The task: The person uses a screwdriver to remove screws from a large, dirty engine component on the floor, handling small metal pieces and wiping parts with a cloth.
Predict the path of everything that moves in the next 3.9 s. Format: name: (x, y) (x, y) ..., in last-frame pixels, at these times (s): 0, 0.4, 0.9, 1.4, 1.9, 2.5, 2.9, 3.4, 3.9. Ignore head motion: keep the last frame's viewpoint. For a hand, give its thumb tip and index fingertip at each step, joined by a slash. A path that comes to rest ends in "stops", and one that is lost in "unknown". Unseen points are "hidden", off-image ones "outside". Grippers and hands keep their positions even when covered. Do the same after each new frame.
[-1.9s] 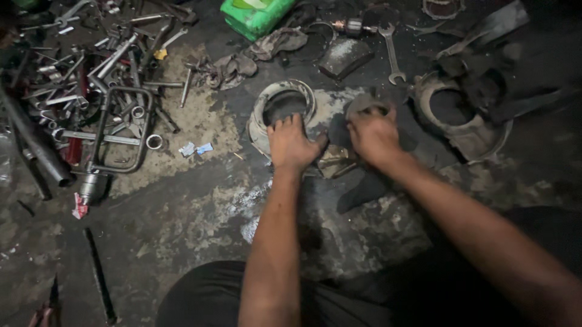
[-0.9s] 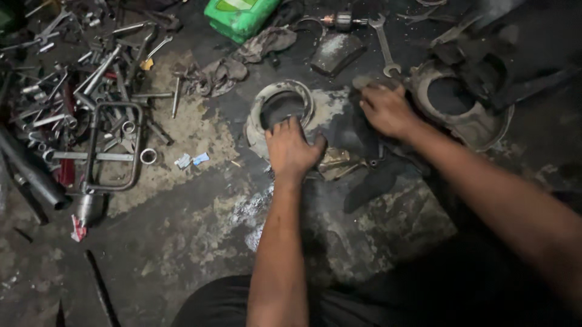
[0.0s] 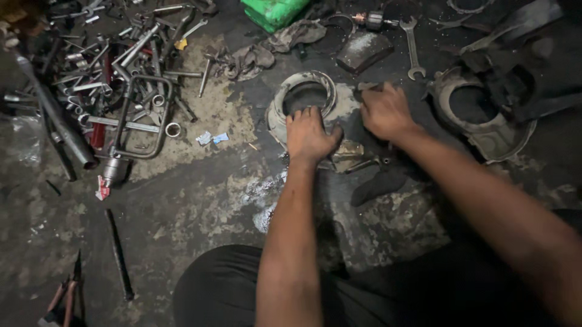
large dirty engine housing: (335, 123) (336, 123) (340, 118) (341, 120) (328, 133) stops
dark greasy cloth: (371, 91) (381, 152) (406, 217) stops
short green-handled screwdriver: hidden hidden hidden hidden (480, 169) (417, 151) (420, 142) (410, 148) (406, 148)
left hand: (339, 128)/(317, 113) (336, 121)/(316, 114) (333, 121)/(314, 112) (330, 124)/(313, 111) (298, 112)/(290, 114) (301, 110)/(287, 118) (302, 110)/(289, 119) stops
right hand: (363, 108)/(366, 102) (377, 140)/(380, 141) (575, 273)/(568, 266) (575, 278)/(575, 267) (487, 183)/(488, 167) (420, 153)/(420, 147) (423, 144)/(425, 137) (411, 150)/(414, 146) (405, 150)/(411, 146)

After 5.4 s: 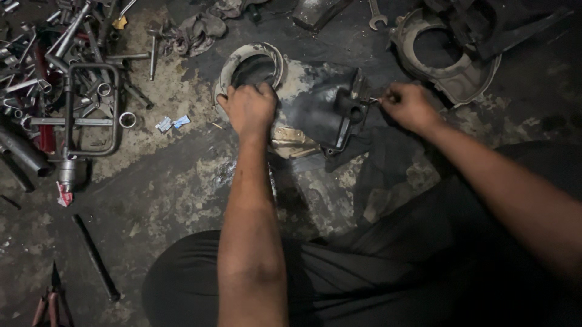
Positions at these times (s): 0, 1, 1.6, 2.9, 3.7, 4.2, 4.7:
short green-handled screwdriver: (386, 99) (384, 101) (384, 101) (390, 84) (378, 92) (373, 106) (376, 97)
right hand: (382, 103)/(385, 100) (384, 106)/(386, 103) (382, 106)/(385, 102) (389, 82)/(395, 75) (372, 95)/(383, 82) (371, 112)/(365, 102) (374, 103)/(376, 93)

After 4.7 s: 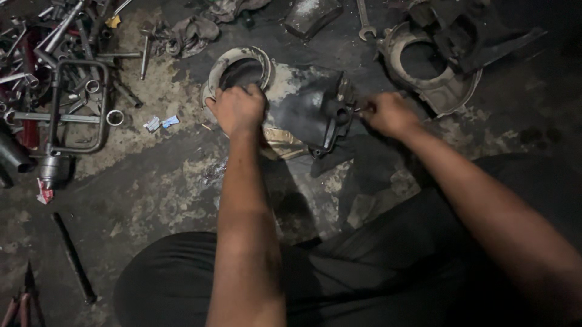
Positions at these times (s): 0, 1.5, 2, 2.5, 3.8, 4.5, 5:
short green-handled screwdriver: (366, 109) (358, 120) (361, 113) (366, 111) (364, 108) (359, 113) (357, 112)
right hand: (363, 114)/(365, 105) (350, 126)/(355, 124) (356, 119)/(359, 117) (361, 120)/(364, 118) (356, 113)/(360, 109) (349, 119)/(357, 111) (352, 118)/(357, 111)

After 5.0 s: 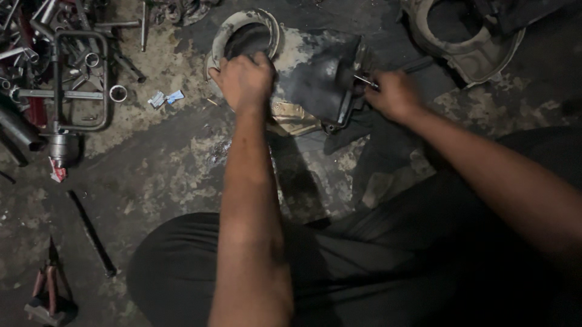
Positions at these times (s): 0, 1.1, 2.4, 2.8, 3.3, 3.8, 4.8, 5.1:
short green-handled screwdriver: (372, 84) (371, 84) (422, 48) (386, 76) (381, 82) (380, 84) (398, 63) (390, 65)
right hand: (366, 91)/(372, 83) (366, 92)/(371, 79) (407, 60)/(419, 48) (372, 84)/(378, 73) (372, 87)/(370, 90) (373, 90)/(369, 90) (387, 71)/(398, 68) (375, 73)/(386, 70)

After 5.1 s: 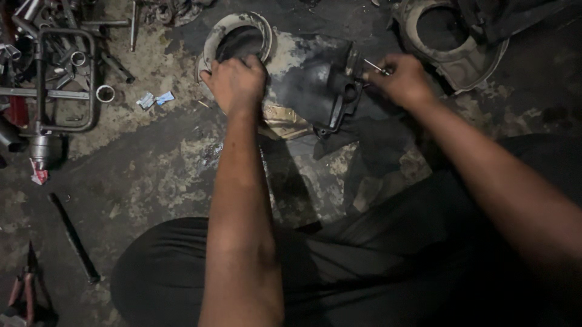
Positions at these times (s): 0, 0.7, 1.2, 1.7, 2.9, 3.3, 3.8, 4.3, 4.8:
short green-handled screwdriver: (382, 69) (392, 62) (364, 80) (365, 84) (371, 79) (373, 82) (368, 86) stops
right hand: (366, 76)/(377, 74) (401, 34)/(389, 69) (355, 83)/(357, 79) (358, 88)/(362, 89) (373, 82)/(373, 68) (378, 88)/(373, 79) (372, 93)/(368, 94) (374, 83)/(371, 87) (369, 89)/(369, 95)

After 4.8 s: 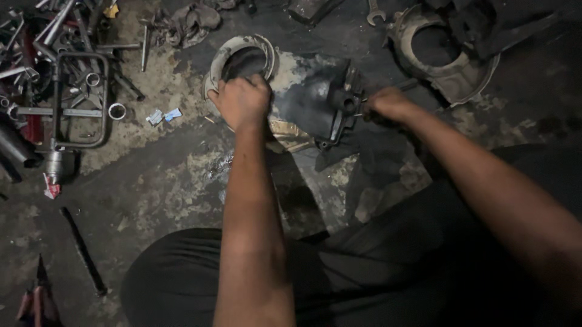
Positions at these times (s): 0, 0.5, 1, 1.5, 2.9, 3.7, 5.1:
short green-handled screwdriver: (368, 105) (381, 101) (385, 146) hidden hidden (397, 82) (387, 69)
right hand: (368, 106)/(368, 111) (378, 102)/(379, 103) (386, 148)/(386, 152) (381, 155)/(381, 153) (377, 131)/(380, 132) (390, 93)/(398, 74) (383, 75)/(391, 72)

